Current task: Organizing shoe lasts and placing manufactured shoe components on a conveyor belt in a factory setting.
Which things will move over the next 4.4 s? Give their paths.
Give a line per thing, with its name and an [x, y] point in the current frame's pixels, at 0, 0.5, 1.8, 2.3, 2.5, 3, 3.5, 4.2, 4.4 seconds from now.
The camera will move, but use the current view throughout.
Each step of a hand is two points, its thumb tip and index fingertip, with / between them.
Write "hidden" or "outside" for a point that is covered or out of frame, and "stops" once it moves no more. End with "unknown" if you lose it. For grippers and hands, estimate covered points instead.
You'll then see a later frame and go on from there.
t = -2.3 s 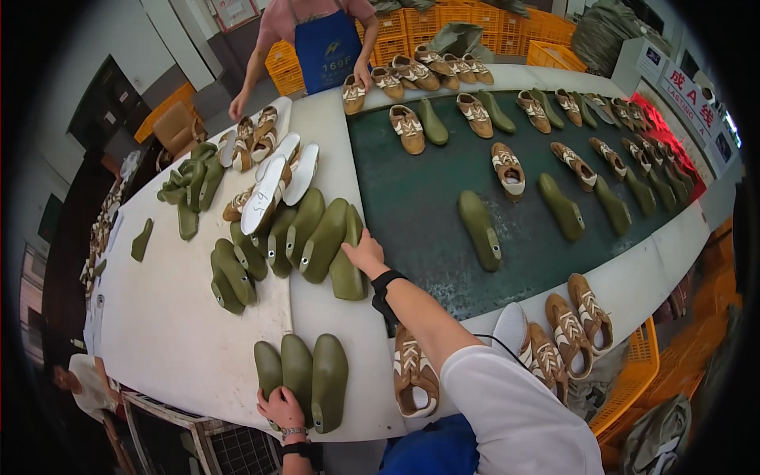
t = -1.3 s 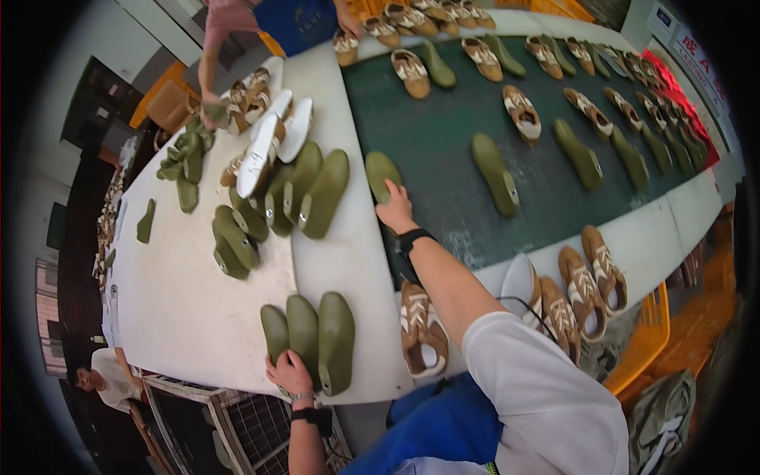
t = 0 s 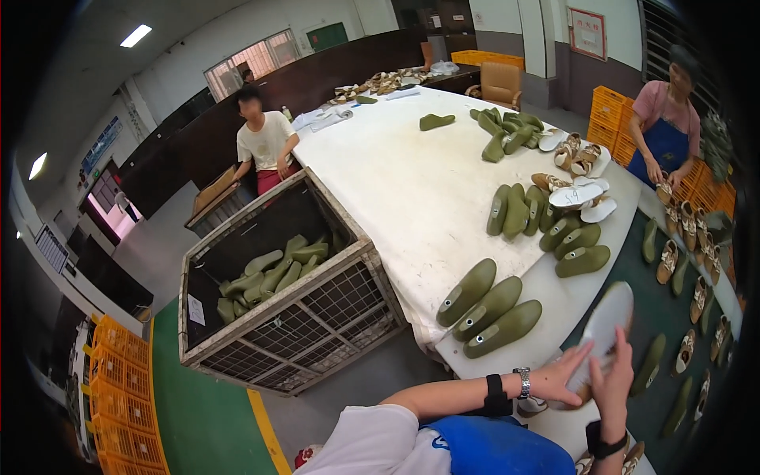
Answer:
brown and white sneaker upper: [600, 338] [560, 304] [534, 360] [533, 365] [545, 369] [568, 335] [567, 347] [673, 324] [676, 311]
left hand: [574, 401]/[589, 339] [556, 352]/[551, 312] [508, 378]/[523, 359] [337, 231]/[356, 192] [467, 280]/[493, 265] [559, 370]/[589, 347] [557, 352]/[567, 342] [478, 311]/[477, 287] [471, 314]/[467, 294]
right hand: [598, 364]/[620, 326] [567, 343]/[581, 304] [556, 371]/[555, 366] [551, 373]/[552, 366] [564, 375]/[564, 368] [567, 357]/[574, 351] [577, 363]/[585, 348] [652, 345]/[658, 338] [646, 338]/[656, 327]

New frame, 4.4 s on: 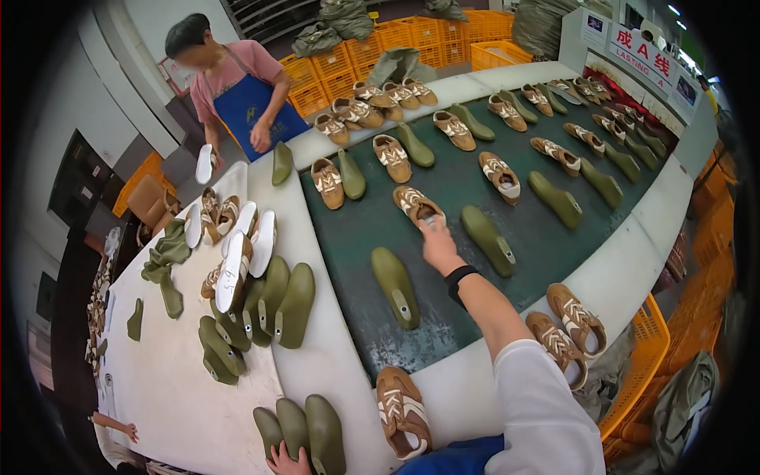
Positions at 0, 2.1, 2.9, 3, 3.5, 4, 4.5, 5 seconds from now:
brown and white sneaker upper: [418, 208] [463, 186] stops
green shoe last: [325, 435] [325, 435] [325, 435] [325, 435] [325, 435] [325, 426] [328, 435] [370, 307]
left hand: [303, 448]/[283, 442] [310, 436]/[306, 431] [308, 439]/[306, 437] [309, 438]/[307, 436] [305, 435]/[304, 434] [301, 435]/[299, 434] [286, 441]/[287, 440] [285, 450]/[286, 449]
right hand: [427, 246]/[423, 227] [310, 444]/[301, 435] [307, 443]/[300, 437] [304, 443]/[298, 436] [307, 440]/[301, 436] [331, 448]/[326, 430] [343, 428]/[342, 418] [379, 339]/[375, 327]

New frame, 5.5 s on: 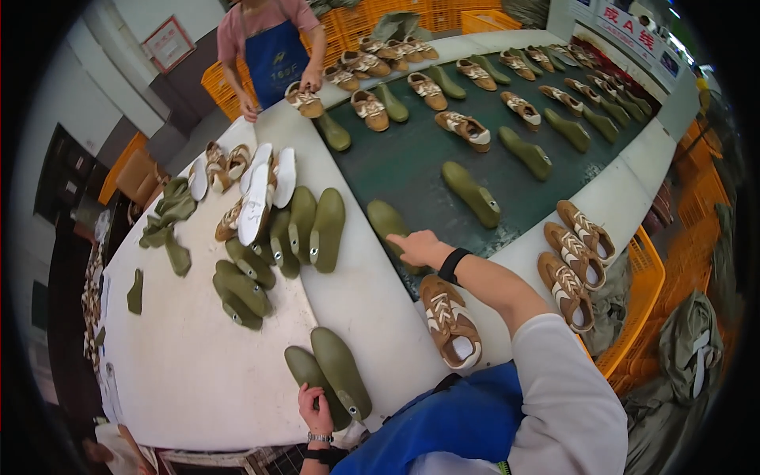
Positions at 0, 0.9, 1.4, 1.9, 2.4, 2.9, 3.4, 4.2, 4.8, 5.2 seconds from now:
green shoe last: [389, 228] [408, 230] [408, 230] [408, 230] [409, 219] [418, 220] [451, 216] stops
brown and white sneaker upper: [450, 322] [450, 322] [464, 302] [421, 151] [438, 150] stops
green shoe last: [341, 372] [341, 372] [341, 372] [341, 372] [341, 372] [341, 372] [343, 361] [401, 336] stops
green shoe last: [309, 376] [309, 376] [309, 376] [309, 376] [309, 376] [309, 373] [316, 350] [375, 349] stops
green shoe last: [235, 304] [235, 304] [235, 304] [235, 304] [235, 304] [235, 304] [235, 304] [235, 304] [224, 289] [222, 304]
left hand: [321, 395]/[322, 394] [320, 396]/[321, 395] [320, 394]/[310, 385] [322, 401]/[305, 395] [321, 393]/[304, 386] [323, 383]/[307, 378] [324, 364]/[305, 357] [347, 352]/[326, 335] [263, 280]/[243, 293] [245, 302]/[241, 315]
right hand: [404, 254]/[395, 242] [399, 301]/[390, 291] [481, 343]/[481, 328] [431, 179]/[429, 169] [418, 249]/[408, 231] [432, 240]/[426, 231] [334, 357]/[325, 350] [379, 385]/[364, 360] [373, 389]/[363, 371] [370, 386]/[361, 369]

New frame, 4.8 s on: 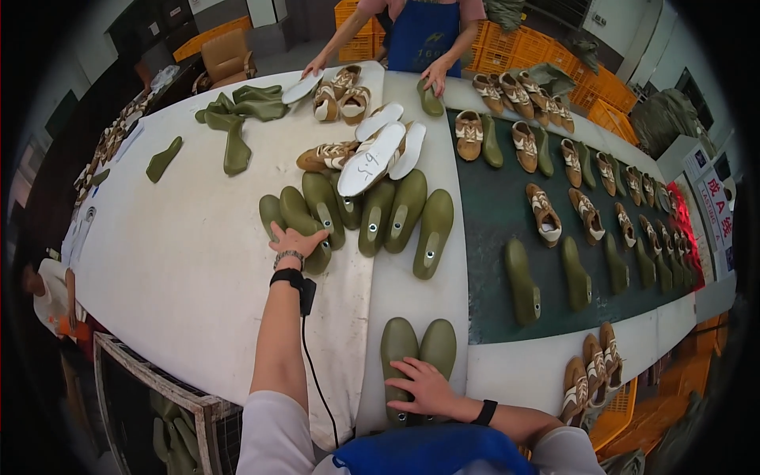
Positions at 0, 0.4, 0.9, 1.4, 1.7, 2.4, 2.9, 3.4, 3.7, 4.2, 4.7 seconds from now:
brown and white sneaker upper: [372, 159] [372, 159] [372, 159] [372, 159] [372, 159] [384, 153] [441, 330] [440, 375] [438, 381] [372, 423] [425, 440]
green shoe last: [304, 226] [292, 233] [355, 357] [359, 366] [352, 355] stops
green shoe last: [272, 217] [257, 229] [314, 339] stops
left hand: [325, 234]/[290, 233] [289, 244]/[273, 252] [345, 392]/[328, 389] [357, 400]/[335, 384] [360, 385]/[343, 364] [357, 391]/[345, 373] [364, 364]/[379, 332] [413, 396]/[411, 366] [415, 389]/[409, 384] [381, 421]/[367, 412] [392, 422]/[403, 409]
right hand: [392, 403]/[390, 382] [391, 399]/[389, 379] [390, 392]/[392, 369] [392, 392]/[393, 370] [411, 360]/[405, 343] [381, 181]/[382, 175] [501, 269]/[483, 282] [449, 389]/[453, 375] [448, 389]/[445, 382] [397, 420]/[409, 417] [431, 425]/[430, 412]

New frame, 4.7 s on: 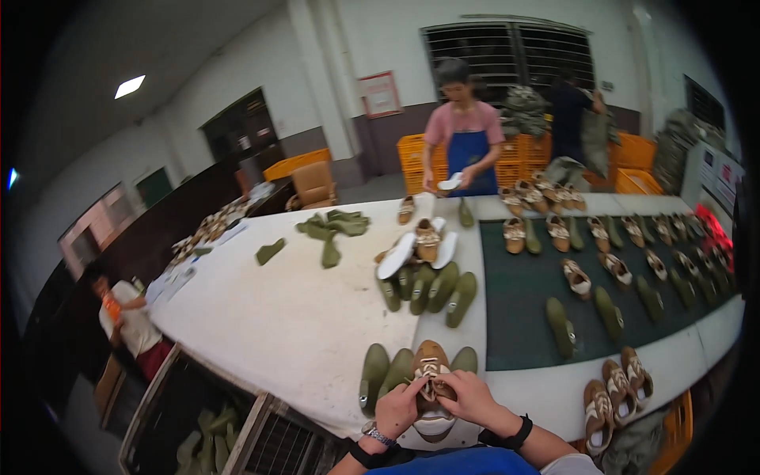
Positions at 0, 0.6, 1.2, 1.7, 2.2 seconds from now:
brown and white sneaker upper: [432, 386] [487, 385] [512, 296] [539, 275] [530, 274]
left hand: [416, 394]/[425, 380] [468, 397]/[473, 397] [465, 346]/[471, 324] [382, 393]/[371, 382] [385, 391]/[374, 385]
right hand: [444, 396]/[442, 377] [498, 381]/[500, 364] [512, 336]/[516, 324] [531, 298]/[537, 291] [465, 308]/[467, 303]

